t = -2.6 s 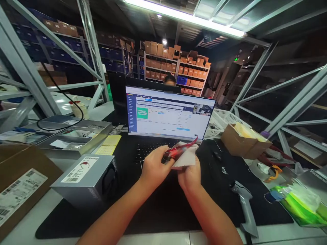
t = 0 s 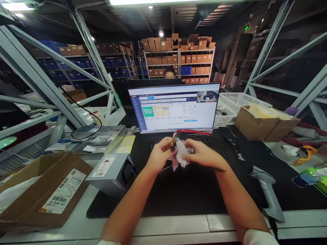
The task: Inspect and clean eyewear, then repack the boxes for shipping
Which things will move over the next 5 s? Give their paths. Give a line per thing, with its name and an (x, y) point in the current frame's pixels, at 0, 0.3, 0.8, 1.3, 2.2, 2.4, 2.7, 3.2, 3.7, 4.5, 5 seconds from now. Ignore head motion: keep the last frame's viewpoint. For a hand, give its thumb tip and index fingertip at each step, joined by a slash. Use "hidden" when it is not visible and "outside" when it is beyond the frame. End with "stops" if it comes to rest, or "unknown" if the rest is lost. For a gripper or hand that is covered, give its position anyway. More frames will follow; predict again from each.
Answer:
red and black sunglasses: (178, 140) (177, 143) (177, 151) (167, 161) (179, 153) (183, 161) (177, 155) (170, 162) (172, 163) (168, 149) (170, 146)
light gray cleaning cloth: (181, 154) (182, 152) (187, 157) (186, 175) (189, 169) (193, 172) (200, 165) (178, 148) (179, 147) (196, 148) (207, 148)
left hand: (177, 148)/(178, 142) (175, 149)/(177, 142) (180, 156)/(180, 147) (170, 162)/(178, 154) (179, 158)/(182, 147) (185, 161)/(191, 149) (179, 156)/(181, 144) (175, 154)/(169, 147) (177, 156)/(170, 149) (167, 149)/(174, 138) (165, 145)/(173, 136)
right hand: (183, 157)/(183, 152) (187, 140)/(189, 147) (187, 140)/(180, 142) (190, 166)/(182, 169) (184, 162)/(190, 166) (184, 157)/(178, 160) (190, 151)/(190, 157) (176, 144)/(173, 147) (175, 145)/(174, 150) unknown

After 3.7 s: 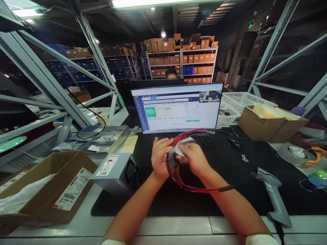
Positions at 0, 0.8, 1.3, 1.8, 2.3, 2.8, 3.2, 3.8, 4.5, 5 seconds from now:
red and black sunglasses: (174, 163) (170, 149) (172, 147) (147, 131) (149, 131) (151, 133) (174, 143) (192, 162) (158, 138) (163, 139)
light gray cleaning cloth: (181, 148) (199, 148) (211, 149) (226, 136) (247, 150) stops
translucent white protective sleeve: hidden hidden hidden (185, 151) (185, 151) (181, 151) (180, 138) (184, 153) (217, 146) (211, 137)
left hand: (179, 157)/(172, 149) (169, 149)/(176, 138) (167, 145)/(175, 137) (153, 133)/(154, 128) (155, 133)/(152, 126) (154, 133)/(153, 126) (171, 143)/(178, 136) (190, 163)/(196, 156) (161, 140)/(160, 135) (163, 140)/(160, 131)

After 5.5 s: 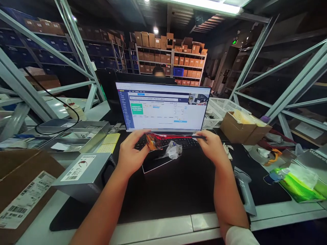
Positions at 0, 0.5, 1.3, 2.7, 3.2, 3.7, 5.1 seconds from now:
red and black sunglasses: (154, 140) (155, 156) (171, 145) (175, 152) (172, 148) (162, 136) (157, 145)
translucent white protective sleeve: (197, 138) (205, 161) hidden (178, 150) (183, 148) hidden (177, 159)
left hand: (152, 141)/(150, 131) (157, 153)/(157, 141) (169, 149)/(168, 139) (173, 153)/(176, 145) (170, 150)/(171, 145) (160, 141)/(160, 135) (160, 151)/(162, 139)
right hand: (198, 137)/(194, 136) (189, 149)/(193, 154) unknown

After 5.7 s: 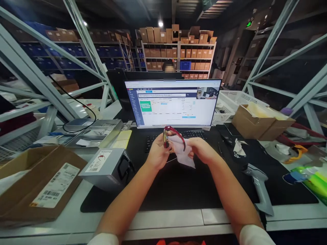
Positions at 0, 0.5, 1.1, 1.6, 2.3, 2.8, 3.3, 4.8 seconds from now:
red and black sunglasses: (172, 138) (172, 139) (187, 156) (187, 138) (182, 140) hidden hidden hidden
translucent white protective sleeve: (183, 152) (178, 140) (188, 161) (187, 142) (184, 148) (176, 159) (179, 147) (215, 152)
gray pouch with blue drawstring: (184, 143) (184, 143) (184, 143) (184, 143) (184, 143) (184, 143) (184, 143) (181, 161)
left hand: (172, 144)/(171, 132) (174, 145)/(166, 136) (184, 159)/(185, 147) (177, 145)/(177, 135) (176, 146)/(176, 149) (168, 145)/(169, 149) (179, 145)/(178, 148) (175, 160)/(176, 167)
right hand: (185, 141)/(191, 150) (177, 143)/(177, 147) (183, 153)/(190, 157) (191, 132)/(193, 136) (186, 135)/(190, 142) (184, 142)/(189, 150) (165, 158)/(164, 151) (240, 124)/(231, 135)

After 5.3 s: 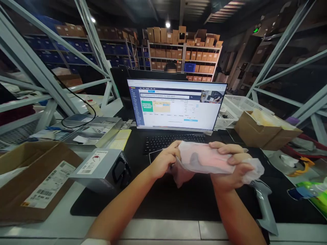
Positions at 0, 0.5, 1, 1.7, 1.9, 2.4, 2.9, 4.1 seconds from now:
translucent white protective sleeve: (215, 160) (183, 153) (176, 161) (187, 144) (183, 146) (181, 153) (171, 156) hidden
gray pouch with blue drawstring: (181, 174) (164, 155) (163, 160) (175, 137) (175, 142) (175, 146) (172, 159) (165, 144)
left hand: (175, 161)/(177, 164) (165, 147)/(166, 148) (164, 150)/(171, 154) (168, 141)/(167, 146) (172, 146)/(171, 152) (181, 151)/(177, 139) (173, 150)/(173, 150) (160, 140)/(155, 138)
right hand: (250, 162)/(229, 162) (190, 150)/(184, 143) (174, 167)/(165, 161) (188, 143)/(186, 145) (182, 147)/(183, 150) (177, 150)/(178, 156) (173, 155)/(171, 148) (169, 161)/(170, 153)

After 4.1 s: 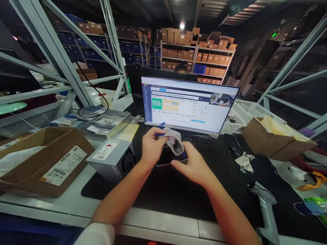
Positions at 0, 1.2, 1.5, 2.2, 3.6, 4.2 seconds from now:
gray pouch with blue drawstring: (173, 140) (185, 155) (180, 150) (216, 139) (215, 157) (206, 184)
left hand: (168, 136)/(164, 134) (169, 141)/(159, 151) (150, 125)/(145, 141) (177, 146)/(174, 148) (168, 193)/(174, 184) (173, 194)/(175, 181)
right hand: (175, 157)/(177, 150) (229, 134)/(221, 149) (222, 133)/(220, 146) (223, 137)/(223, 130) (241, 159)/(240, 151) (224, 186)/(224, 178)

